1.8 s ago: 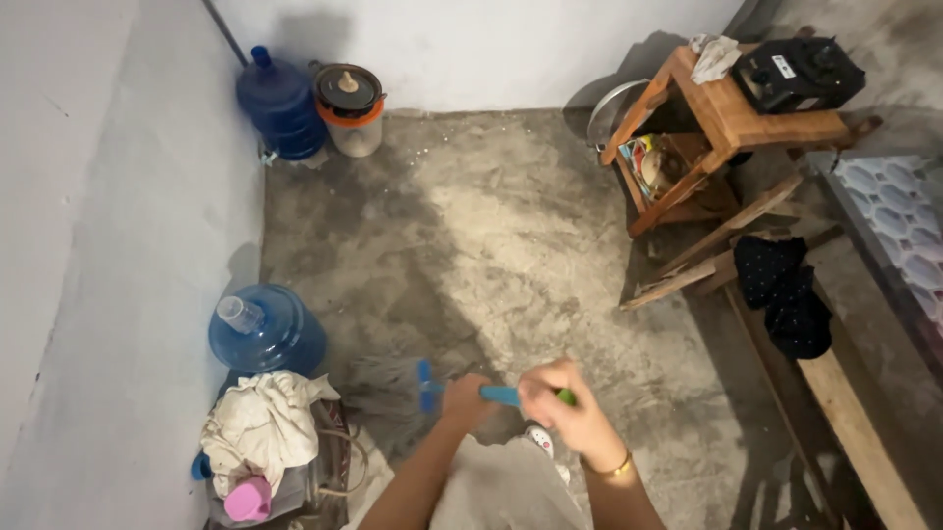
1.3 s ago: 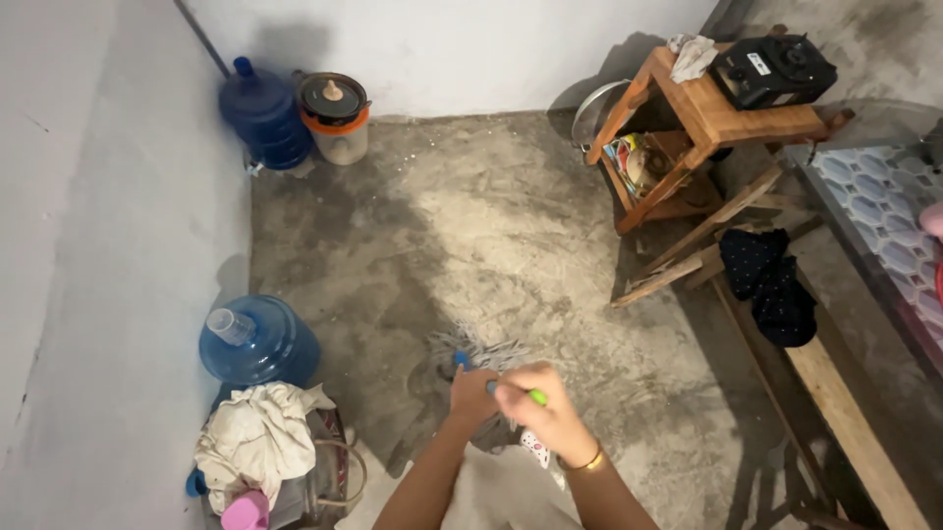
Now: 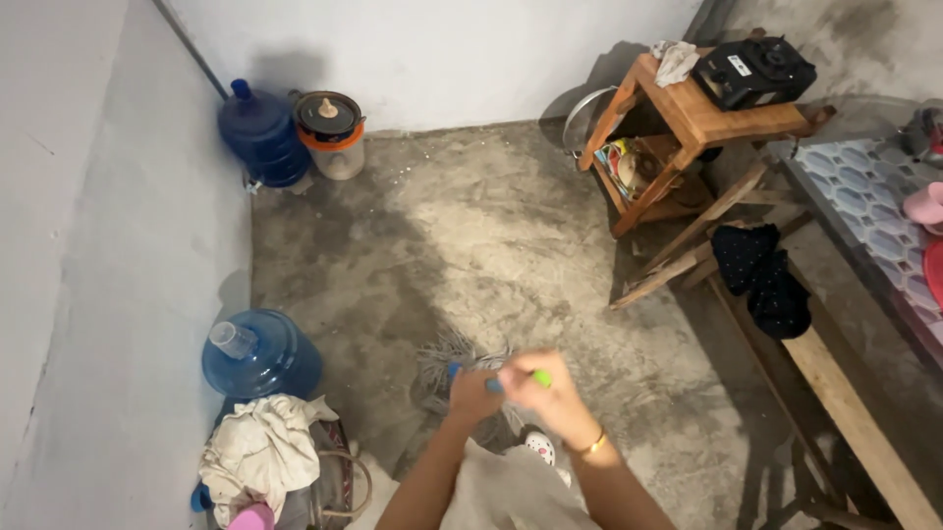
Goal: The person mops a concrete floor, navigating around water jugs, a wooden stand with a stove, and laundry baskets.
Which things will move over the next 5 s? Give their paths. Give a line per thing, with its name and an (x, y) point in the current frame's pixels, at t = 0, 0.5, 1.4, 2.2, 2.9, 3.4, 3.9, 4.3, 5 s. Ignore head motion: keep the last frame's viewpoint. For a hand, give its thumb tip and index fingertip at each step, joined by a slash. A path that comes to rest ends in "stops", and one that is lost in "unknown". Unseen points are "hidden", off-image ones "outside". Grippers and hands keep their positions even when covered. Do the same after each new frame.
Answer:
blue-handled string mop: (457, 371) (409, 406) (434, 400) (512, 422) (469, 484) (478, 476) (414, 514) (385, 529) (464, 483)
left hand: (502, 388)/(496, 389) (471, 403)/(465, 403) (499, 407)/(491, 404) (550, 437)/(544, 430) (475, 479)/(469, 477) (517, 499)/(511, 497) (488, 489)/(483, 485) (462, 505)/(453, 502) (515, 500)/(508, 479)
right hand: (505, 373)/(512, 392) (541, 363)/(555, 390) (535, 387)/(541, 413) (565, 496)/(587, 502) (553, 467)/(571, 497) outside (554, 510)/outside outside outside

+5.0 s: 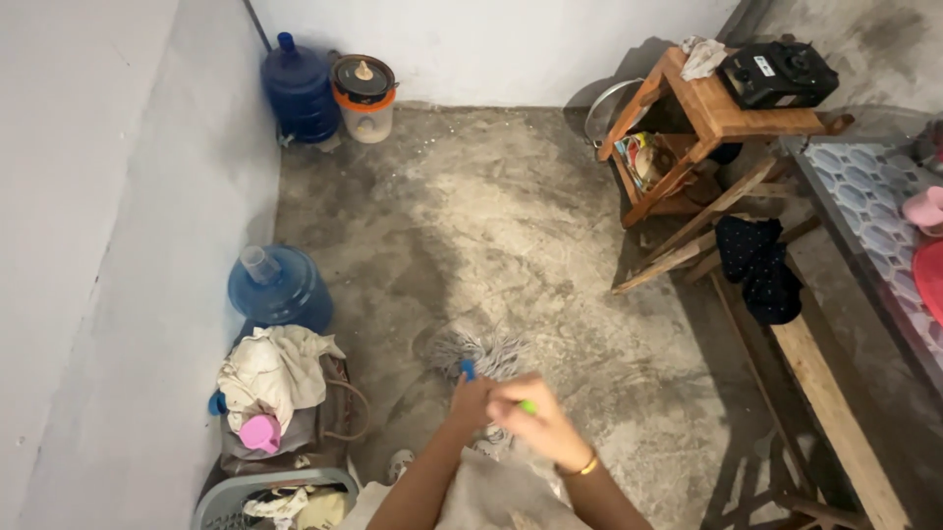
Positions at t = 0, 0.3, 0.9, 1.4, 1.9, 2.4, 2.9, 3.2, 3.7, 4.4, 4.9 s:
blue-handled string mop: (470, 370) (464, 386) (507, 354) (423, 376) (426, 378) (468, 364) (391, 391) (450, 379) (570, 343) (520, 369) (603, 334)
left hand: (508, 406)/(504, 391) (467, 394)/(458, 393) (509, 396)/(504, 393) (482, 387)/(475, 387) (486, 395)/(484, 395) (499, 407)/(490, 400) (447, 405)/(443, 405) (504, 400)/(502, 395) (592, 376)/(588, 372) (550, 381)/(550, 378) (598, 374)/(591, 369)
right hand: (497, 409)/(504, 419) (544, 360)/(553, 384) (460, 411)/(478, 420) (538, 357)/(542, 379) (520, 377)/(534, 396) (475, 408)/(487, 417) (507, 379)/(512, 402) (565, 377)/(571, 396) (663, 364)/(660, 375) (656, 346)/(661, 362) (642, 368)/(661, 377)

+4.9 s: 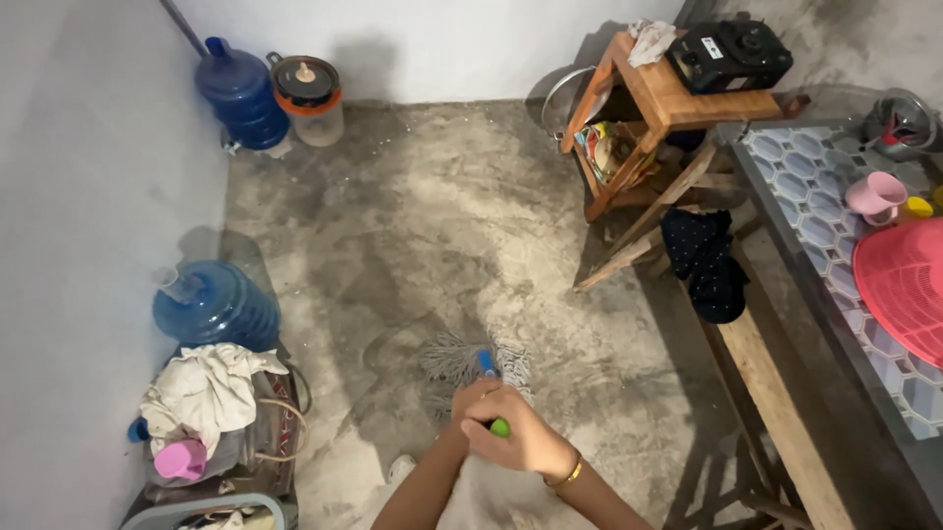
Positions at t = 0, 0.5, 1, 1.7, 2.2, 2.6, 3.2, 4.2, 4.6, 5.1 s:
blue-handled string mop: (485, 365) (388, 393) (450, 374) (408, 388) (431, 392) (482, 358) (405, 356) (419, 338) (402, 351) (424, 355)
left hand: (506, 399)/(503, 392) (453, 401)/(452, 393) (492, 405)/(488, 390) (470, 393)/(465, 389) (490, 415)/(483, 409) (509, 397)/(504, 395) (465, 375)/(459, 375) (479, 365)/(473, 365) (474, 378)/(465, 378) (488, 396)/(483, 399)
right hand: (466, 424)/(488, 433) (507, 381)/(518, 399) (476, 412)/(491, 417) (508, 380)/(512, 399) (506, 413)/(508, 415) (490, 406)/(507, 416) (521, 351)/(536, 377) (523, 345)/(532, 372) (521, 358)/(532, 389) (468, 395)/(474, 405)

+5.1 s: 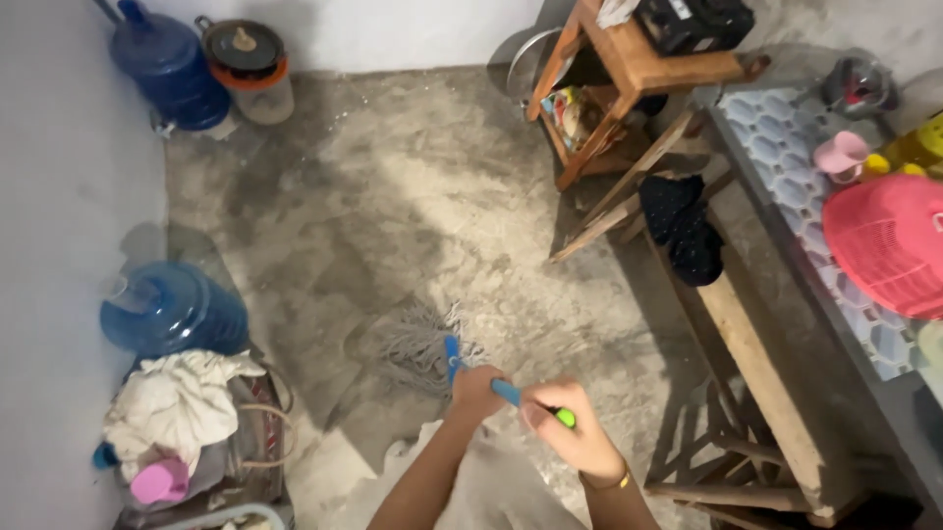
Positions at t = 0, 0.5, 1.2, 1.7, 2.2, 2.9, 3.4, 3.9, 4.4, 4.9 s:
blue-handled string mop: (452, 359) (414, 385) (608, 329) (556, 350) (618, 289) (534, 311) (621, 308) (555, 354) (583, 365) (622, 344)
left hand: (509, 388)/(504, 391) (469, 391)/(465, 388) (618, 363)/(613, 358) (584, 349)/(575, 353) (613, 318)/(606, 315) (568, 317)/(560, 313) (622, 337)/(613, 332) (582, 348)/(573, 348) (619, 364)/(609, 364) (642, 365)/(620, 356)
right hand: (530, 408)/(536, 416) (554, 374)/(568, 399) (689, 371)/(697, 374) (712, 320)/(720, 344) (651, 340)/(671, 343) (685, 269)/(699, 296) (676, 321)/(673, 326) (710, 298)/(720, 322) (729, 326)/(737, 339) (724, 340)/(726, 360)

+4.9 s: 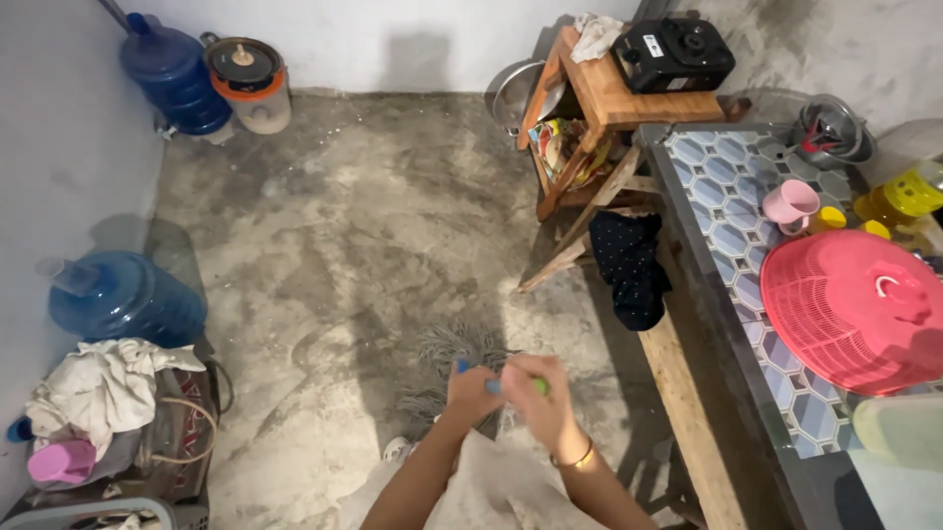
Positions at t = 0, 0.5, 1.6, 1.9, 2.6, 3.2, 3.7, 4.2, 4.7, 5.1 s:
blue-handled string mop: (461, 368) (380, 388) (527, 372) (522, 380) (582, 337) (505, 343) (599, 309) (529, 339) (551, 352) (610, 340)
left hand: (511, 397)/(496, 385) (444, 392)/(438, 387) (566, 373)/(558, 373) (554, 374)/(546, 375) (608, 368)/(600, 359) (546, 350)/(535, 352) (607, 345)/(596, 347) (564, 350)/(552, 350) (590, 367)/(583, 364) (614, 377)/(607, 367)
right hand: (507, 370)/(511, 393) (503, 358)/(519, 388) (676, 348)/(686, 377) (685, 349)/(693, 376) (659, 354)/(658, 359) (660, 314)/(673, 341) (626, 368)/(642, 371) (680, 304)/(688, 332) (679, 336)/(692, 355) (641, 381)/(649, 383)

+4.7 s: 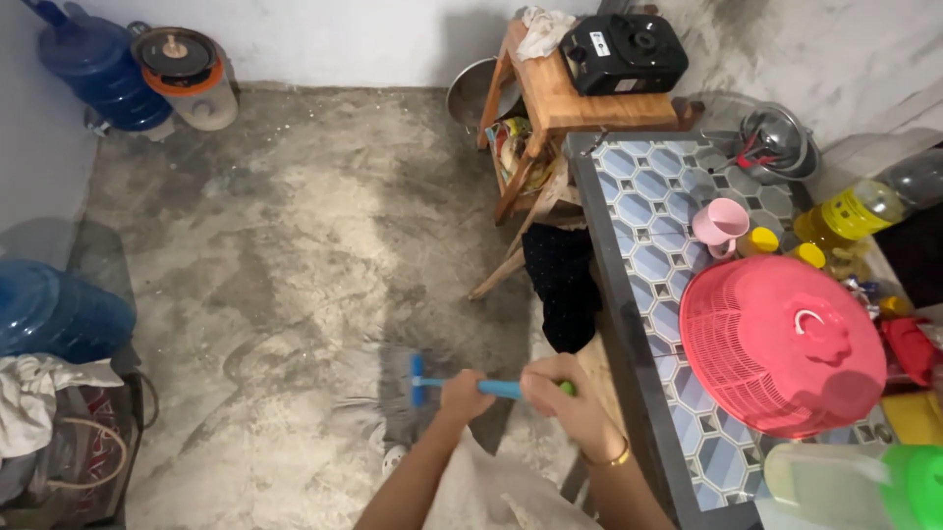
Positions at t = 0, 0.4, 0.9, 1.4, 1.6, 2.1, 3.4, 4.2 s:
blue-handled string mop: (427, 383) (491, 371) (394, 407) (458, 382) (483, 375) (388, 396) (476, 372) (575, 364)
left hand: (493, 392)/(488, 388) (515, 404)/(512, 393) (460, 400)/(457, 399) (505, 406)/(499, 404) (509, 410)/(505, 401) (458, 399)/(446, 392) (534, 400)/(524, 394) (583, 409)/(579, 401)
right hand: (527, 379)/(539, 401) (475, 432)/(486, 434) (543, 378)/(554, 402) (510, 430)/(513, 431) (473, 454)/(494, 463) (532, 382)/(540, 406) (624, 368)/(633, 390) (598, 425)/(608, 431)

